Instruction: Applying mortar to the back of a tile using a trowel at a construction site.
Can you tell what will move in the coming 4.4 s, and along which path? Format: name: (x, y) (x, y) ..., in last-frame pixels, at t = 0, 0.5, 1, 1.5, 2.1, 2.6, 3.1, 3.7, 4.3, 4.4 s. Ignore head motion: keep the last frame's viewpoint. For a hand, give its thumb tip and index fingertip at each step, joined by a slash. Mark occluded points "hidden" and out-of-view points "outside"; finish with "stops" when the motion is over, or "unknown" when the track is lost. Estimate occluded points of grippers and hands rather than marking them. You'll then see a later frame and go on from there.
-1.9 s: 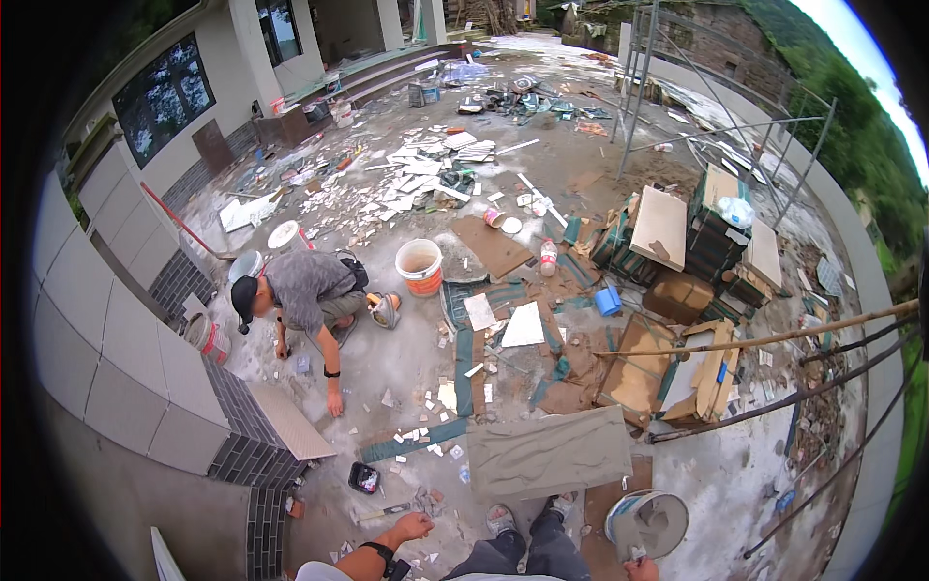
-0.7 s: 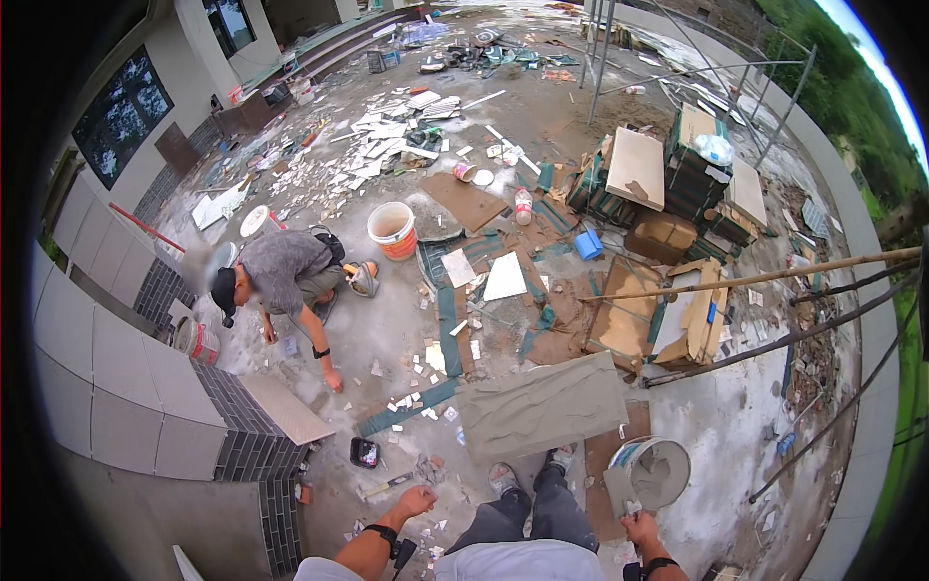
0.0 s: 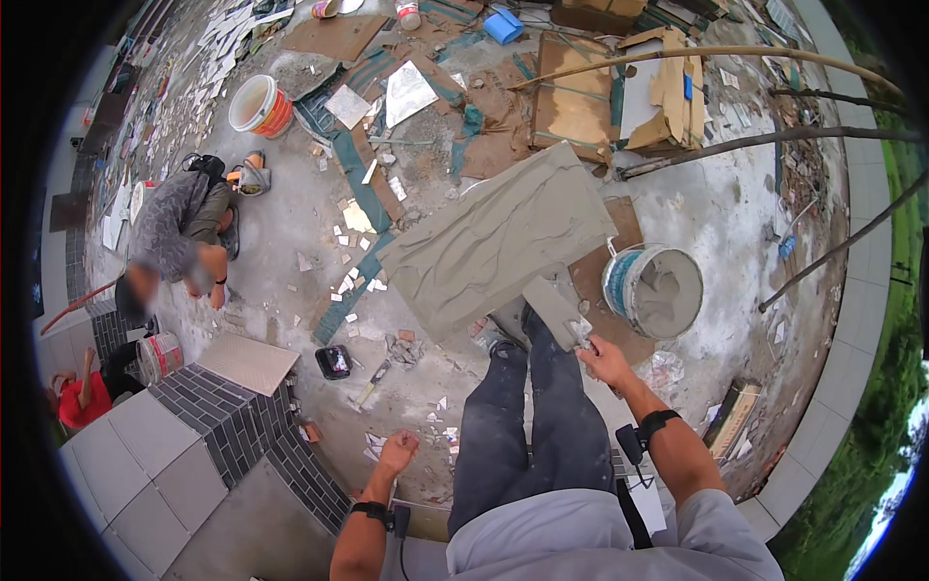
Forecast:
red-handled trowel: (572, 325) (511, 346) (568, 301) (688, 332) (666, 320) (613, 249) (604, 198) (613, 252) (598, 141) (604, 142)
left hand: (417, 440)/(417, 443) (445, 445)/(446, 448) (439, 449)/(440, 452) (431, 431)/(431, 433) (482, 405)/(481, 408) (488, 413)/(489, 416) (504, 432)/(506, 434) (519, 418)/(521, 422) (531, 421)/(533, 426) (528, 429)/(530, 434)
right hand: (579, 353)/(589, 353) (525, 350)/(524, 365) (577, 319)/(590, 316) (684, 356)/(694, 355) (661, 339)/(660, 345) (616, 296)/(625, 289) (630, 217)/(637, 203) (628, 268)/(636, 274) (596, 155)/(607, 158) (605, 151)/(613, 159)

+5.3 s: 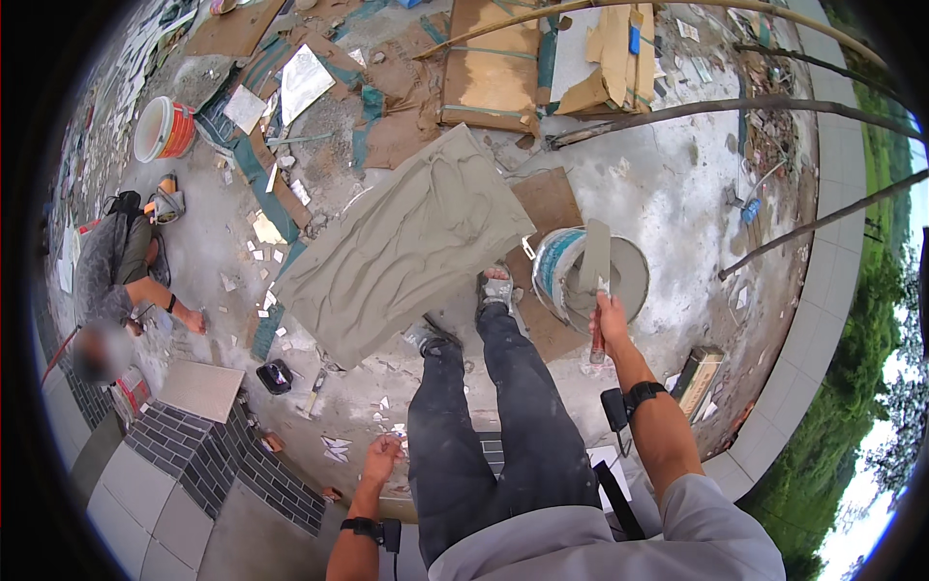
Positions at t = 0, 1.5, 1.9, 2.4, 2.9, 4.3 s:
red-handled trowel: (598, 280) (424, 120) (348, 183) (288, 249) (343, 355) (473, 302)
left hand: (397, 442)/(400, 443) (399, 461)/(404, 462) (404, 453)/(408, 455) (413, 464)/(417, 464) (416, 459)/(421, 460) (389, 442)/(392, 443)
right hand: (600, 294)/(598, 301) (472, 122)/(472, 119) (398, 179)/(398, 168) (326, 247)/(328, 233) (360, 358)/(367, 341) (483, 338)/(495, 326)

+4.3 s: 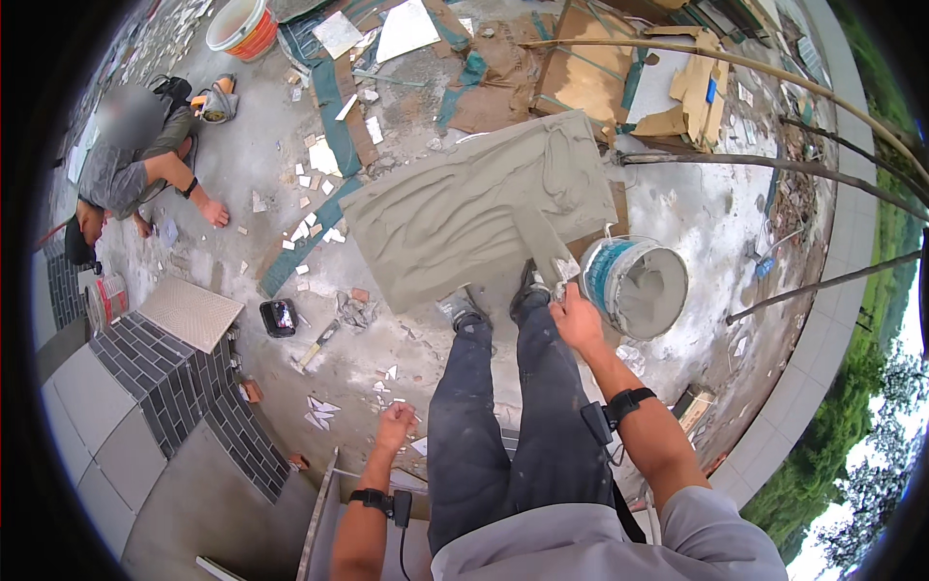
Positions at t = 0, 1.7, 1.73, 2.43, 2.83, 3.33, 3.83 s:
large rectangular mortar-coated tile: (480, 208) (480, 208) (480, 208) (481, 209) (510, 246) (494, 194) (493, 190)
red-handled trowel: (559, 267) (650, 325) (653, 327) (624, 341) (624, 341) (624, 341) hidden
left hand: (411, 409)/(413, 410) (378, 378)/(381, 382) (379, 372)/(381, 376) (376, 297)/(383, 298) (384, 338)/(393, 340) (317, 309)/(330, 289) (308, 290)/(316, 276)
right hand: (557, 305)/(569, 297) (635, 350)/(644, 345) (639, 357)/(648, 349) (622, 189)/(614, 202) (648, 218)/(647, 232) (698, 135)/(666, 158) (630, 151)/(619, 149)

